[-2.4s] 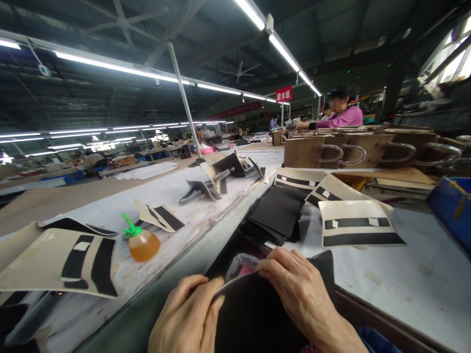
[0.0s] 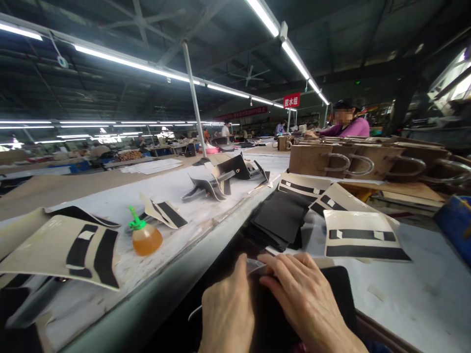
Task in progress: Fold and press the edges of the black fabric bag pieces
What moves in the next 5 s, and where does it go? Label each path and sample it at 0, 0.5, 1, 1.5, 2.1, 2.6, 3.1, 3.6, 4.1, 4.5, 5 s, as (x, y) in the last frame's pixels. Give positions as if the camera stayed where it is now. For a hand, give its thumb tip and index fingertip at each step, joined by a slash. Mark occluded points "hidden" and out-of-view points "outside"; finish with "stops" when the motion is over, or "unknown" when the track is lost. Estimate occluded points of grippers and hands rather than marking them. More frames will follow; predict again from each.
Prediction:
beige-backed bag panel with handle: (255, 271) (277, 251) (287, 256) (294, 255) (298, 254) (294, 248) (298, 252) (308, 259) (314, 263) (320, 263) (293, 254)
black fabric piece: (272, 316) (268, 279) (286, 292) (293, 292) (297, 294) (298, 295) (306, 295) (317, 301) (315, 298) (322, 299) (300, 296)
left hand: (236, 275)/(243, 254) (222, 280)/(231, 269) (235, 295)/(250, 287) (245, 286)/(258, 287) (257, 284)/(267, 291) (256, 275)/(271, 268) (272, 279)/(287, 263) unknown
right hand: (267, 270)/(260, 263) (310, 260)/(309, 257) (318, 258)/(316, 262) (326, 263)/(324, 267) (321, 265)/(323, 268) (318, 264)/(323, 273) (316, 265)/(324, 279) (329, 264)/(339, 284) (330, 269)/(341, 292) (331, 272)/(335, 292) (328, 293)/(312, 284)

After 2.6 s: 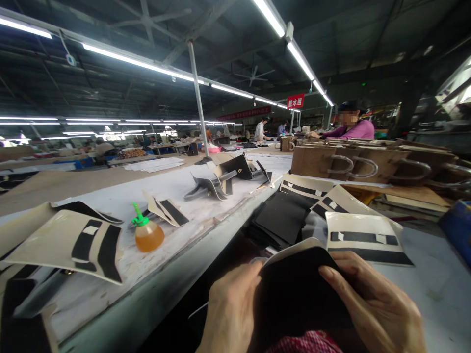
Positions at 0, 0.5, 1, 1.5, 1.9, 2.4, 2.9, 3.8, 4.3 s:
beige-backed bag panel with handle: (294, 249) (299, 253) (308, 260) (315, 265) (320, 265) (294, 255) (223, 257) (254, 294) (253, 297)
black fabric piece: (298, 296) (306, 296) (316, 303) (315, 300) (322, 300) (300, 297) (242, 303) (254, 294) (253, 297)
left hand: (257, 275)/(272, 268) (272, 279)/(287, 264) unknown
right hand: (319, 265)/(323, 276) (317, 267)/(324, 281) (329, 267)/(339, 287) (331, 271)/(341, 294) (331, 274)/(336, 294) (328, 295)/(312, 285) (264, 275)/(269, 288) (264, 266)/(264, 270) (263, 265)/(261, 265)

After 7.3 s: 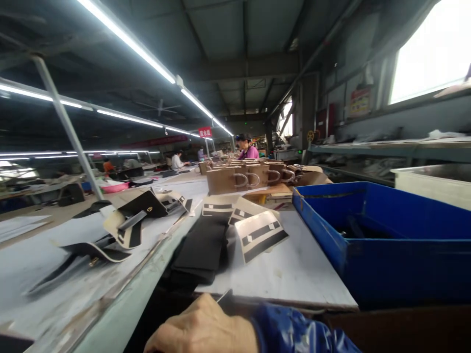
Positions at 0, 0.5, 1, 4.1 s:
beige-backed bag panel with handle: (85, 255) (85, 255) (85, 255) (171, 335)
black fabric piece: (202, 243) (202, 243) (202, 243) outside

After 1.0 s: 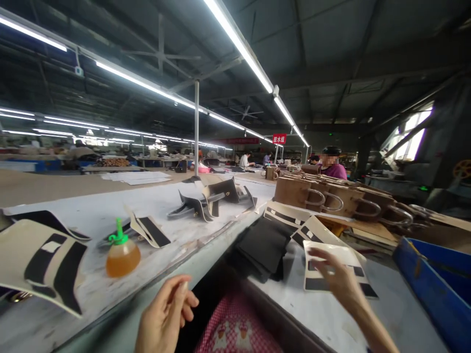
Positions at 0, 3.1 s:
beige-backed bag panel with handle: (194, 204) (263, 297)
black fabric piece: (263, 243) (245, 348)
left hand: (186, 280)/(188, 281) (233, 310)/(240, 294)
right hand: (290, 260)/(291, 249) (257, 325)/(238, 312)

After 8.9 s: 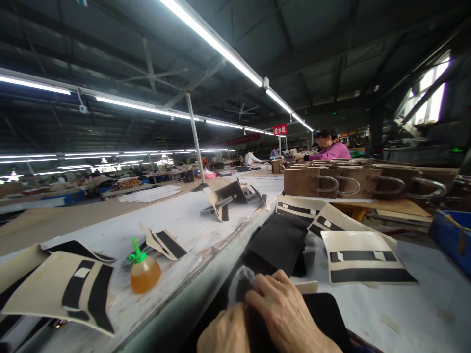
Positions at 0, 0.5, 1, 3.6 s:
beige-backed bag panel with handle: (294, 288) (261, 270) (270, 291) (298, 299)
black fabric piece: (309, 319) (262, 309) (282, 330) (307, 337)
right hand: (253, 291)/(254, 305) (297, 282)/(296, 283) (301, 276)/(311, 289) (296, 297)/(306, 301)

